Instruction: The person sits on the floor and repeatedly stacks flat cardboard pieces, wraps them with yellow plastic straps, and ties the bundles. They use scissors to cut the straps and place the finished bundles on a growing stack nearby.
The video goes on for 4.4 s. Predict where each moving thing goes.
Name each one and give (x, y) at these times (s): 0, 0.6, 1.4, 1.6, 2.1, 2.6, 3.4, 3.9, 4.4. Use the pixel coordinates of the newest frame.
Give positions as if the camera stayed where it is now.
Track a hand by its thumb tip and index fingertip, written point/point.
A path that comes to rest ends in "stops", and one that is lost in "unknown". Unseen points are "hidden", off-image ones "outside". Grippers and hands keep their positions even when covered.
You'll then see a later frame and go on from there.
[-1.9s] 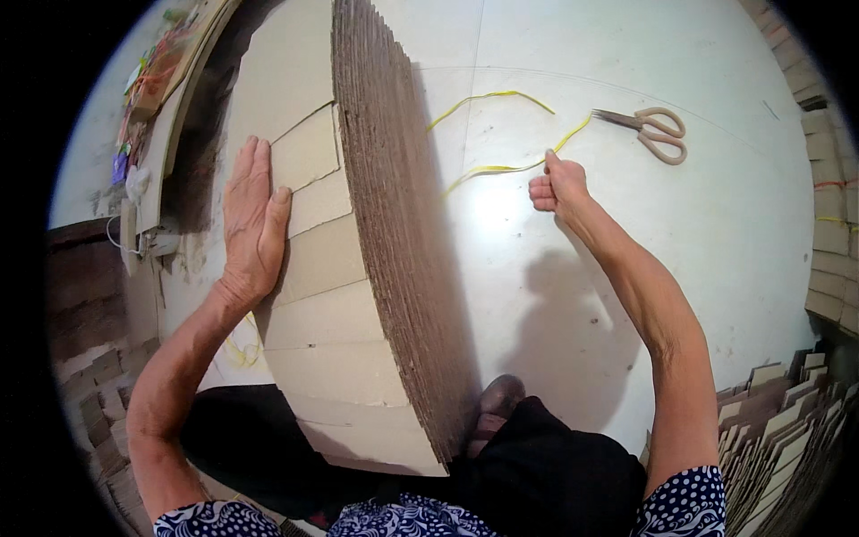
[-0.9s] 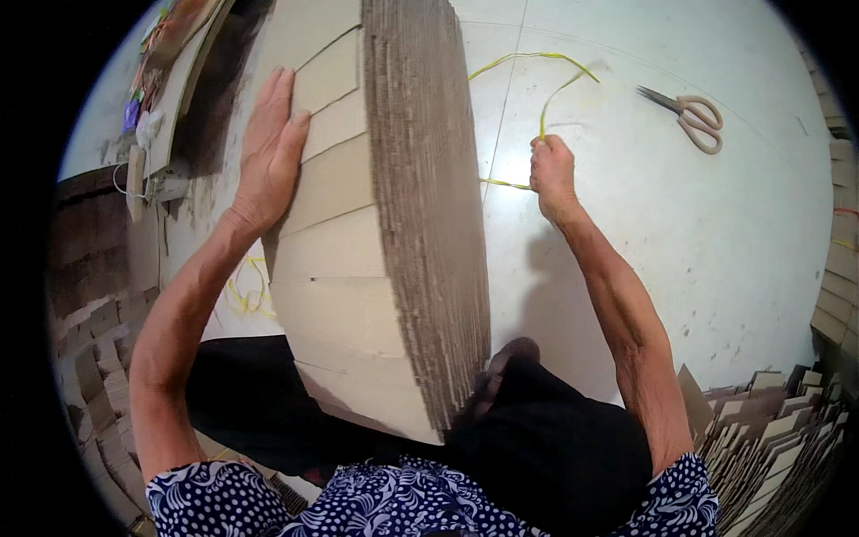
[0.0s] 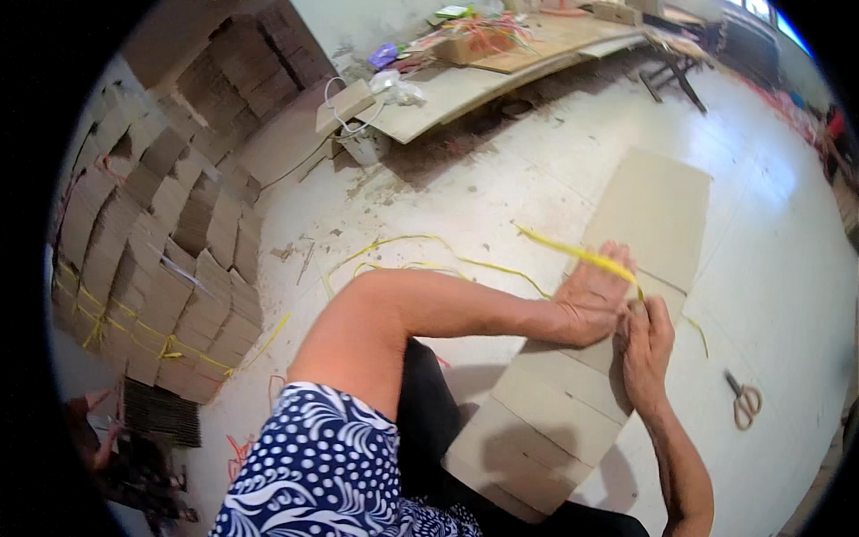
yellow plastic strap: (611, 268) (601, 329) (557, 325) (543, 317) (530, 286) (520, 304) (525, 293) (526, 282) (525, 310)
left hand: (618, 306)/(630, 265) (519, 346)/(519, 350) (542, 302)/(545, 309) (536, 309)/(539, 317) (540, 288)/(551, 299) (545, 278)/(547, 287) (543, 294)/(546, 302) (532, 302)/(539, 296) (519, 318)/(519, 322)
right hand: (636, 312)/(631, 320) (639, 329)/(635, 329) (579, 327)/(583, 332) (564, 321)/(568, 326) (557, 318)/(563, 326) (550, 318)/(546, 313) (552, 306)/(554, 289) (550, 301)/(559, 310) (542, 305)/(552, 321)

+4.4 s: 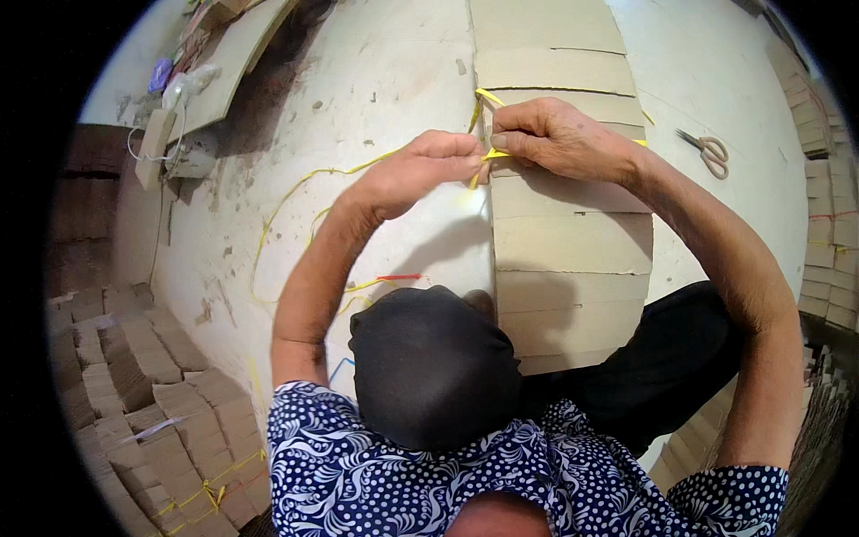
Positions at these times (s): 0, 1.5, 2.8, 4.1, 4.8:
yellow plastic strap: (494, 154) (550, 161) (532, 132) (534, 152) (531, 146)
left hand: (482, 171)/(482, 176) (452, 114)/(454, 155) (499, 133)/(506, 133) (494, 133)/(490, 129) (493, 155)/(487, 165)
right hand: (500, 141)/(520, 153) (554, 97)/(562, 110) (454, 56)/(417, 39) (519, 134)/(518, 135) (538, 127)/(536, 123)

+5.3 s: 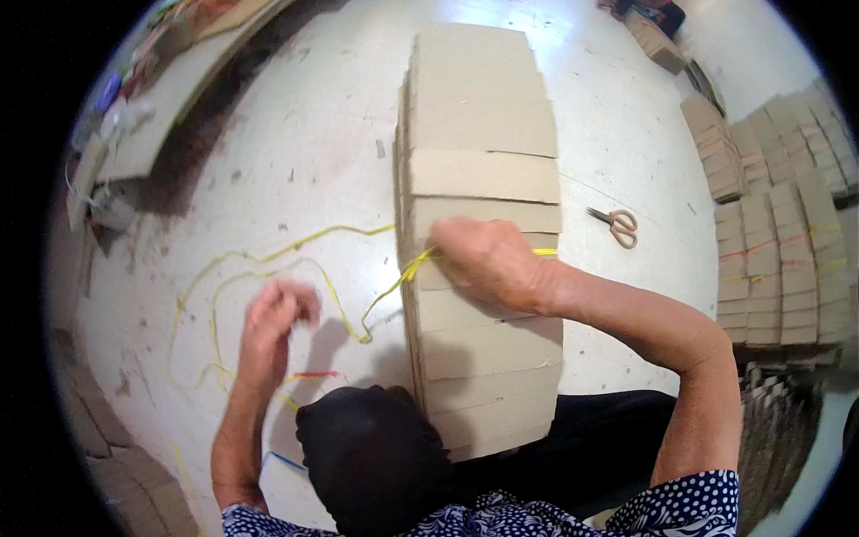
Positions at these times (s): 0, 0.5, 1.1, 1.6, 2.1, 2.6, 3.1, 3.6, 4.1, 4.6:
stack of flat cardboard pieces: (481, 242) (481, 242) (473, 227) (469, 229) (459, 226) stops
yellow plastic strap: (427, 258) (446, 261) stops
yellow plastic strap: (342, 228) (342, 228) (511, 215) (495, 162) (560, 72) (427, 137) (449, 165) (422, 159) (409, 154) (410, 146)
left hand: (316, 307)/(335, 300) (490, 163)/(484, 121) (476, 164)/(463, 117) (496, 161)/(485, 119) (488, 155)/(477, 120) (366, 235)/(367, 239) (357, 214)/(357, 218) (381, 185)/(383, 182) (390, 144)/(398, 145) (393, 143)/(402, 140)
right hand: (450, 253)/(453, 245) (540, 230)/(540, 226) (520, 210)/(517, 210) (514, 160)/(513, 155) (566, 85)/(552, 64) (434, 141)/(427, 135) (433, 154)/(428, 151) (424, 148)/(424, 146) (414, 147)/(416, 150) (413, 145)/(415, 142)

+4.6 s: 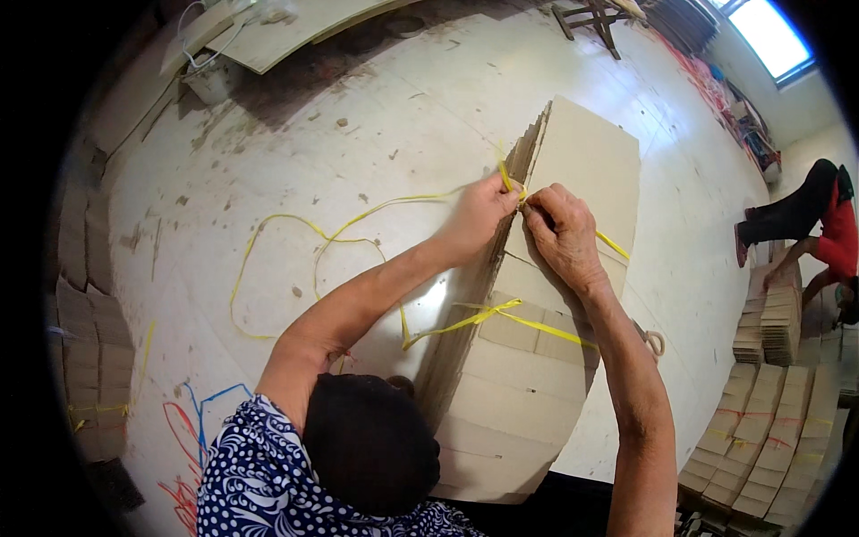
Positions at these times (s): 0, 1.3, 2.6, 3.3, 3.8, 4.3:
yellow plastic strap: (518, 196) (522, 185) (537, 181) (544, 195) (524, 204) (525, 202)
left hand: (517, 197)/(524, 197) (510, 198)/(518, 188) (512, 168)/(509, 195) (477, 161)/(493, 185) (510, 177)/(517, 189) (509, 188)/(512, 199)
right hand: (533, 209)/(536, 207) (530, 194)/(531, 204) (551, 177)/(551, 191) (572, 184)/(586, 203) (518, 165)/(523, 173) (541, 129)/(521, 102)

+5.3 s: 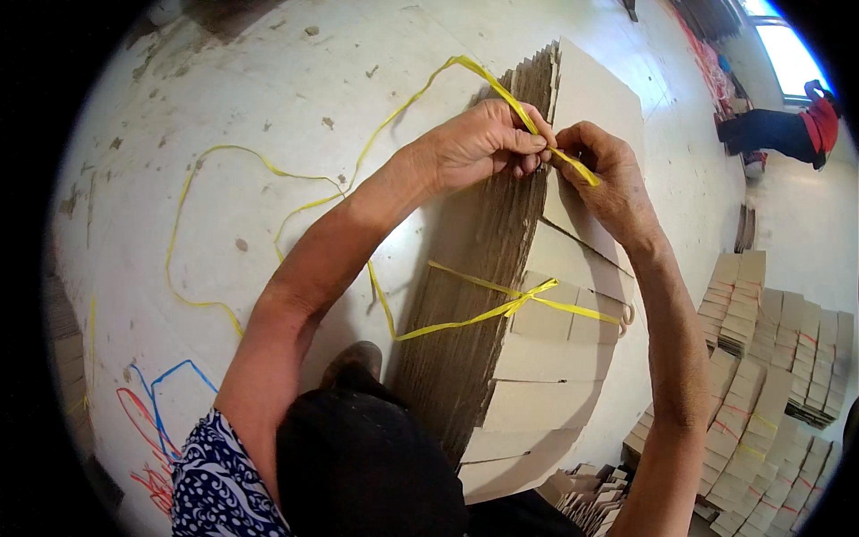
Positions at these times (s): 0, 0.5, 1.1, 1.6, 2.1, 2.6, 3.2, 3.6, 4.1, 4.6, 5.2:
scissors with beige handles: (625, 318) (625, 318) (625, 318) (625, 318) (615, 306) (589, 426) (586, 411) (590, 341) (575, 317) (549, 249) (476, 324)
yellow plastic strap: (523, 297) (523, 297) (523, 297) (523, 297) (523, 297) (523, 297) (634, 315) (627, 302) (632, 292) stops
yellow plastic strap: (550, 150) (537, 160) (538, 159) (590, 162) (590, 162) (590, 162) (590, 162) (590, 162) (601, 177) (611, 183) (611, 183)
left hand: (548, 145)/(551, 142) (534, 142)/(542, 135) (529, 160)/(518, 159) (425, 236)/(422, 223) (466, 257)/(472, 261) (542, 291)/(546, 309) (564, 325)/(551, 334) (543, 326)/(536, 338) (552, 215)/(547, 214) (504, 216)/(501, 226) (392, 216)/(391, 192)
right hand: (561, 153)/(558, 150) (554, 159)/(553, 157) (570, 151)/(572, 149) (629, 307)/(623, 300) (615, 314)/(621, 301) (583, 408)/(580, 405) (582, 412)/(561, 393) (587, 339)/(573, 317) (568, 315)/(556, 295) (537, 237)/(523, 239) (545, 381)/(554, 346)

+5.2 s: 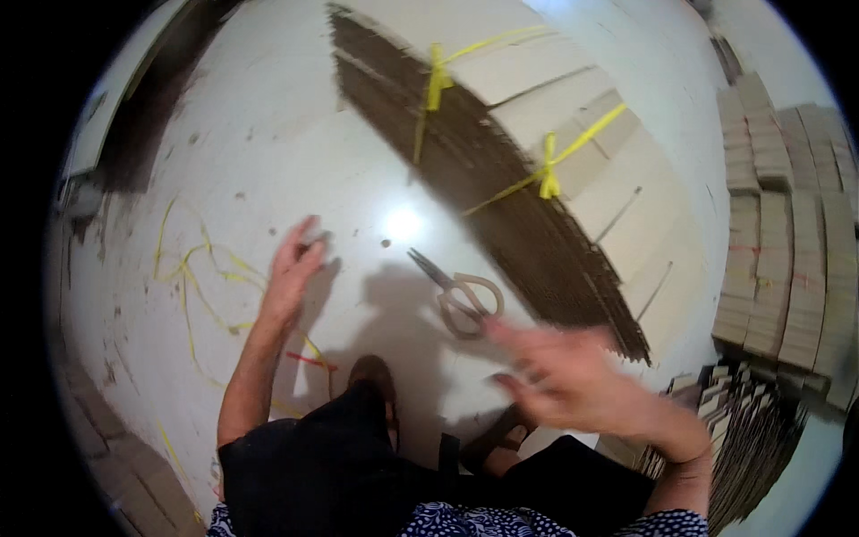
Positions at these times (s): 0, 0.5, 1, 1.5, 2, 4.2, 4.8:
stack of flat cardboard pieces: (530, 161) (475, 234) (576, 386) (780, 529) hidden hidden hidden
scissors with beige handles: (456, 293) (456, 293) (456, 293) (456, 293) (456, 293) (456, 293) (451, 322)
yellow plastic strap: (552, 165) (446, 148) (603, 483) hidden hidden hidden hidden
yellow plastic strap: (439, 70) (410, 24) outside hidden hidden hidden hidden
left hand: (306, 243)/(303, 221) (371, 145)/(390, 160) (314, 408)/(351, 419) outside (840, 361)/(828, 376) outside (259, 352)/(250, 340)
right hand: (514, 336)/(502, 291) (513, 108)/(492, 115) (812, 293)/(729, 215) unknown

